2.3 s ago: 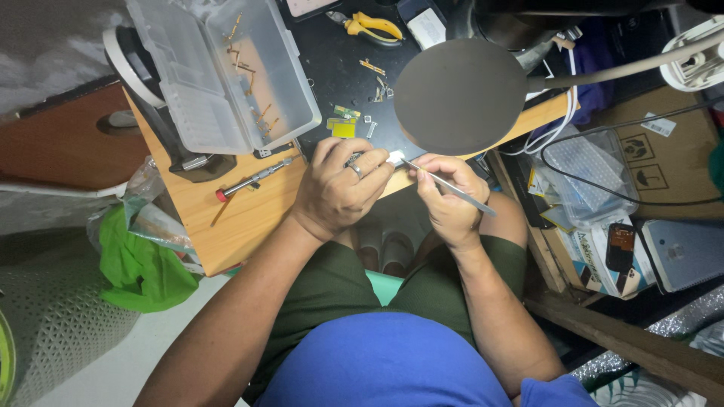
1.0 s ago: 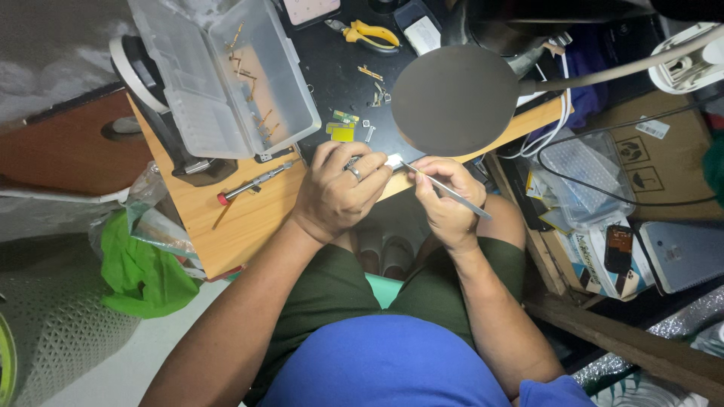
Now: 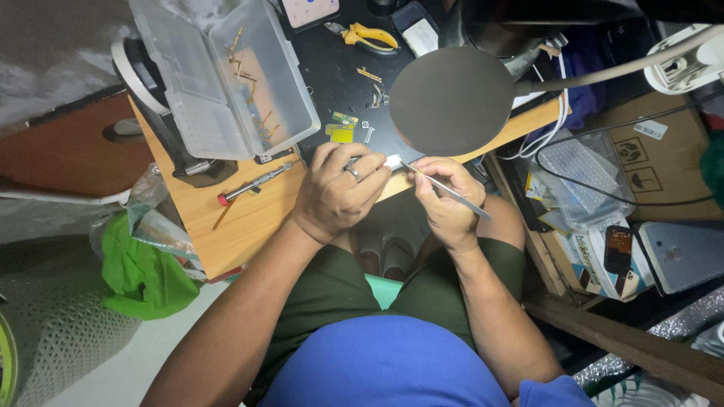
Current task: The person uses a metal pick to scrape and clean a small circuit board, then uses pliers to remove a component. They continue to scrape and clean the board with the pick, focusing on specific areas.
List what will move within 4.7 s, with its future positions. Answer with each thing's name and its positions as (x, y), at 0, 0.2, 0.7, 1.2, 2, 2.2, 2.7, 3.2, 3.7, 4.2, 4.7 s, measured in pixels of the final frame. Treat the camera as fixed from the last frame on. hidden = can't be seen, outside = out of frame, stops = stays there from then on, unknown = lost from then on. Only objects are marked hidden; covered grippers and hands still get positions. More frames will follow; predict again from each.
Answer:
thin metal pick: (446, 190) (447, 190) (445, 190) (446, 193) (437, 195) (440, 194) (441, 192) (441, 194) (432, 196) stops

